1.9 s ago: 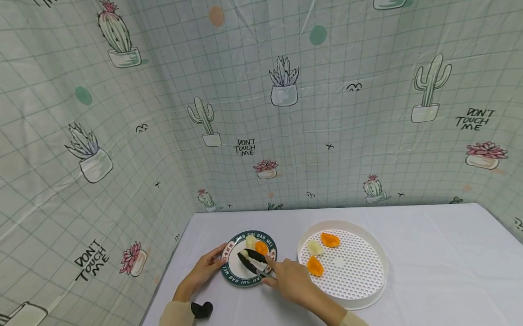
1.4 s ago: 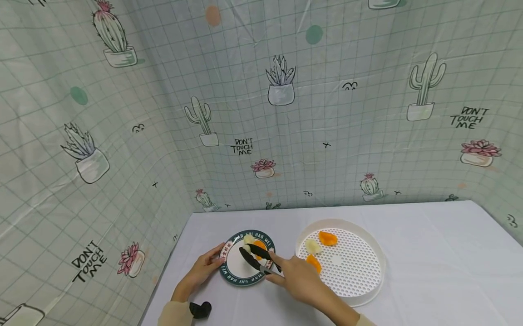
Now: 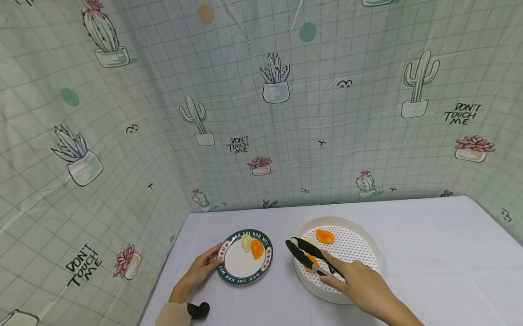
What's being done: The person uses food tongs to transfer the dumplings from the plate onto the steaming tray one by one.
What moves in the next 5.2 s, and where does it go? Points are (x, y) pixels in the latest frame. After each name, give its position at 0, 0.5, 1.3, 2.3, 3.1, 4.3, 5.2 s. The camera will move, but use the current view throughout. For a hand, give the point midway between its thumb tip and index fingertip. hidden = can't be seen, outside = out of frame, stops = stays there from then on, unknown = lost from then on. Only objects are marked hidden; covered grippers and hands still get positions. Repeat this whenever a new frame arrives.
black-tipped metal tongs: (313, 257) (341, 261) (348, 266) (350, 261) (350, 259) (280, 254) (268, 256)
pale white dumpling: (294, 242) (321, 245) (328, 251) (337, 266) stops
right hand: (320, 263) (347, 266) (353, 270) (355, 266) (358, 264) (290, 257) (276, 257)

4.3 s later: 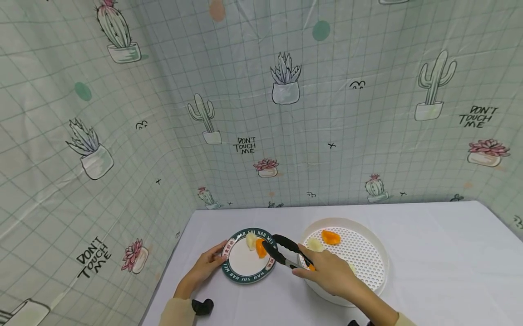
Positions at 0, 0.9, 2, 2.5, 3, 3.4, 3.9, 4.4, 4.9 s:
black-tipped metal tongs: (286, 254) (273, 255) (271, 254) (270, 254) (271, 254) (277, 251) (289, 250) (309, 250) (337, 251)
orange dumpling: (261, 247) (261, 247) (261, 246) (261, 246) (261, 244) (264, 238) (271, 234) (290, 232) (317, 233)
right hand: (296, 257) (281, 257) (278, 257) (278, 257) (278, 257) (284, 253) (294, 253) (315, 253) (344, 256)

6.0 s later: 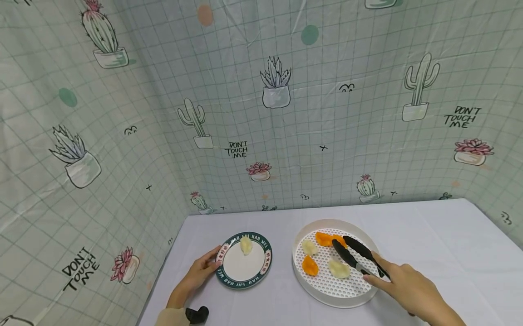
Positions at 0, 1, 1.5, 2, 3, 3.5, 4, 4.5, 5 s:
black-tipped metal tongs: (360, 257) (364, 261) (365, 255) (347, 245) (279, 247) (262, 252) (259, 254) stops
orange dumpling: (339, 241) (346, 247) stops
right hand: (367, 262) (370, 264) (373, 257) (354, 249) (284, 247) (269, 254) (266, 256) stops

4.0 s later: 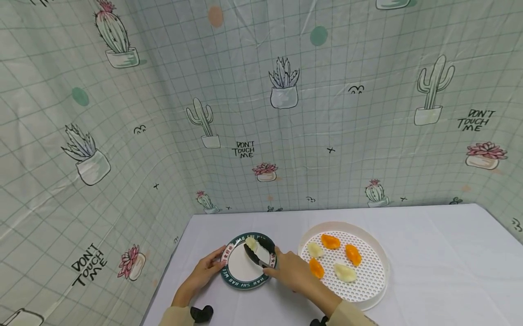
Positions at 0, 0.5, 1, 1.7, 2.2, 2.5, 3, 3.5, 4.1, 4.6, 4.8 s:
black-tipped metal tongs: (265, 255) (264, 256) (263, 257) (264, 257) (268, 261) (273, 261) (292, 266) (326, 272) (351, 286) (362, 293) (364, 295)
pale white dumpling: (252, 244) (251, 244) (251, 244) (250, 244) (249, 245) (253, 245) (267, 246) (297, 249) (319, 261) (328, 273) (330, 275)
right hand: (271, 257) (270, 257) (269, 257) (271, 258) (274, 262) (280, 265) (300, 270) (335, 277) (361, 292) (373, 297) (375, 298)

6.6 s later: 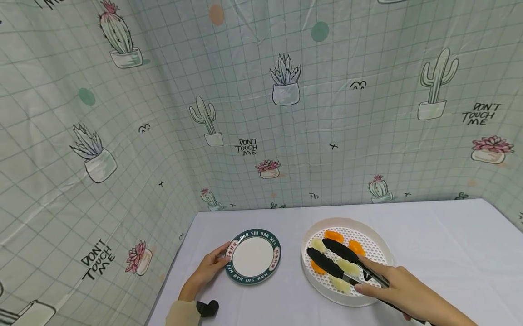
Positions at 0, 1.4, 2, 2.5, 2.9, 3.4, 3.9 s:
black-tipped metal tongs: (346, 267) (274, 272) (266, 274) stops
right hand: (357, 268) (284, 273) (272, 271) (270, 270) (269, 269) (270, 273) (273, 276)

